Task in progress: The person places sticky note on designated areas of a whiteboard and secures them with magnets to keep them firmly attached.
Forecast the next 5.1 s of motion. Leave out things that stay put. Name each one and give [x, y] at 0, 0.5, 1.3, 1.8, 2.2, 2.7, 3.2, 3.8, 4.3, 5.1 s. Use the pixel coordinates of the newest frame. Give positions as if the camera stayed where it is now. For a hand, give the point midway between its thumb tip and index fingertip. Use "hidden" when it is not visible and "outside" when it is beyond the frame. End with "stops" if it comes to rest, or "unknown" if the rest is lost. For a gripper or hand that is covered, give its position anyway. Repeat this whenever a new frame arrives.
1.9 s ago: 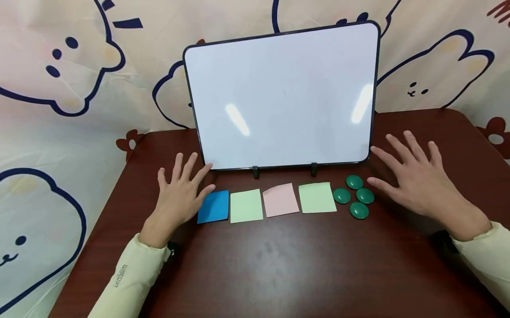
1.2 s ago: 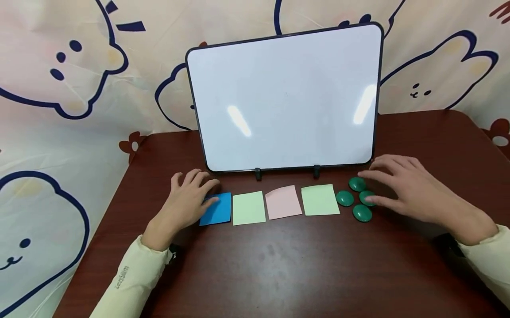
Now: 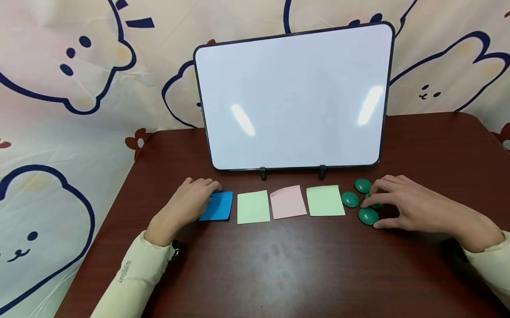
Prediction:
blue sticky note: [219, 207] [219, 204] [226, 182] [229, 172] [234, 162] [237, 156] stops
round green magnet: [368, 216] [369, 207] [369, 198] [370, 197] [369, 199] [370, 200] [370, 200] [365, 197] [342, 197] [330, 195]
left hand: [211, 194] [208, 193] [212, 172] [215, 162] [217, 153] [223, 146] stops
right hand: [363, 219] [364, 211] [364, 201] [363, 201] [364, 203] [364, 204] [365, 203] [358, 202] [338, 200] [324, 197]

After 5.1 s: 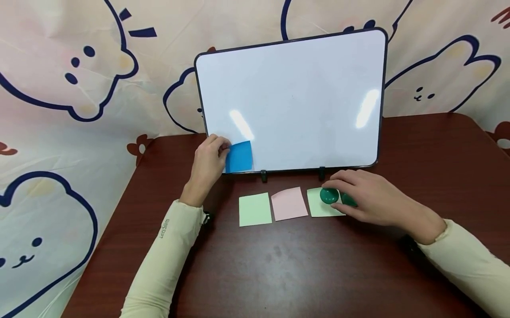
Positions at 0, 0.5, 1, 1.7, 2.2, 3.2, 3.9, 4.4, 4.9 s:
round green magnet: [329, 195] [325, 194] [319, 193] [310, 194] [309, 194] [307, 192] [293, 193] [282, 194] [272, 198]
right hand: [324, 198] [321, 197] [315, 196] [305, 197] [304, 198] [301, 196] [287, 196] [275, 196] [266, 198]

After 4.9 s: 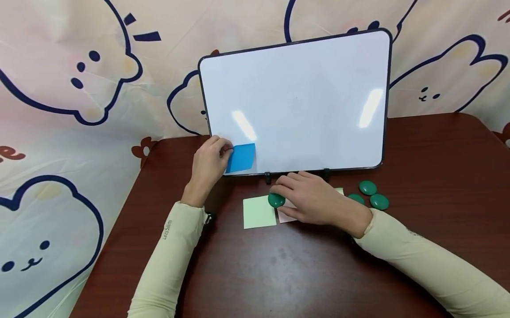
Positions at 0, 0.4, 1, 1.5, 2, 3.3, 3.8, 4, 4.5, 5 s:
round green magnet: [277, 200] [275, 200] [272, 198] [255, 189] [243, 164] [241, 148] stops
right hand: [270, 200] [269, 201] [266, 199] [249, 191] [237, 166] [234, 147] [233, 148] [234, 148] [234, 148] [236, 145]

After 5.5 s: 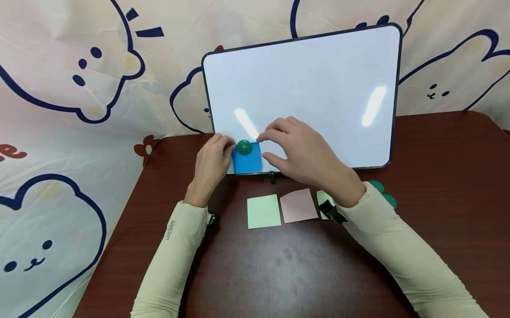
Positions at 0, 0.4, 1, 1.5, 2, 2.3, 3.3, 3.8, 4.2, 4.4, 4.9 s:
left hand: [230, 146] [230, 145] [241, 167] [249, 197] [248, 206] [248, 206] [249, 206] [248, 206] [248, 204] stops
right hand: [258, 150] [287, 164] [330, 188] [346, 202] [351, 205] stops

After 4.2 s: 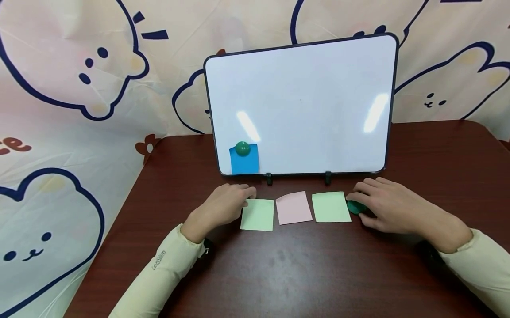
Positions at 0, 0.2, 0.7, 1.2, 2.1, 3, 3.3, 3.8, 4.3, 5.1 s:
light green sticky note: [257, 215] [257, 215] [256, 213] [262, 206] [265, 190] [264, 192] [267, 186] [269, 177] [275, 165] [283, 157]
left hand: [245, 204] [245, 203] [245, 201] [247, 195] [249, 184] [251, 178] [253, 173] [252, 164] [256, 155] [264, 146]

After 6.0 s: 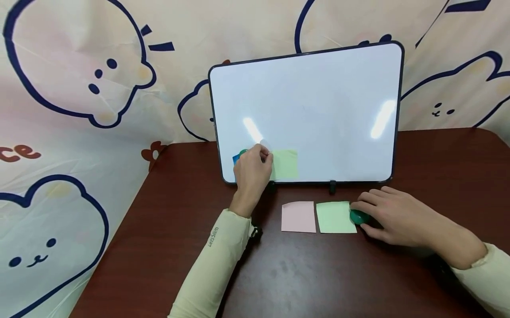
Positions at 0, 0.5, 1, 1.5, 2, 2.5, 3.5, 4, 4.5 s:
round green magnet: [359, 216] [359, 216] [359, 215] [360, 216] [360, 215] [359, 215] [355, 211] [332, 196] [311, 182]
right hand: [352, 217] [352, 217] [351, 217] [352, 217] [352, 217] [352, 217] [348, 213] [324, 198] [306, 185]

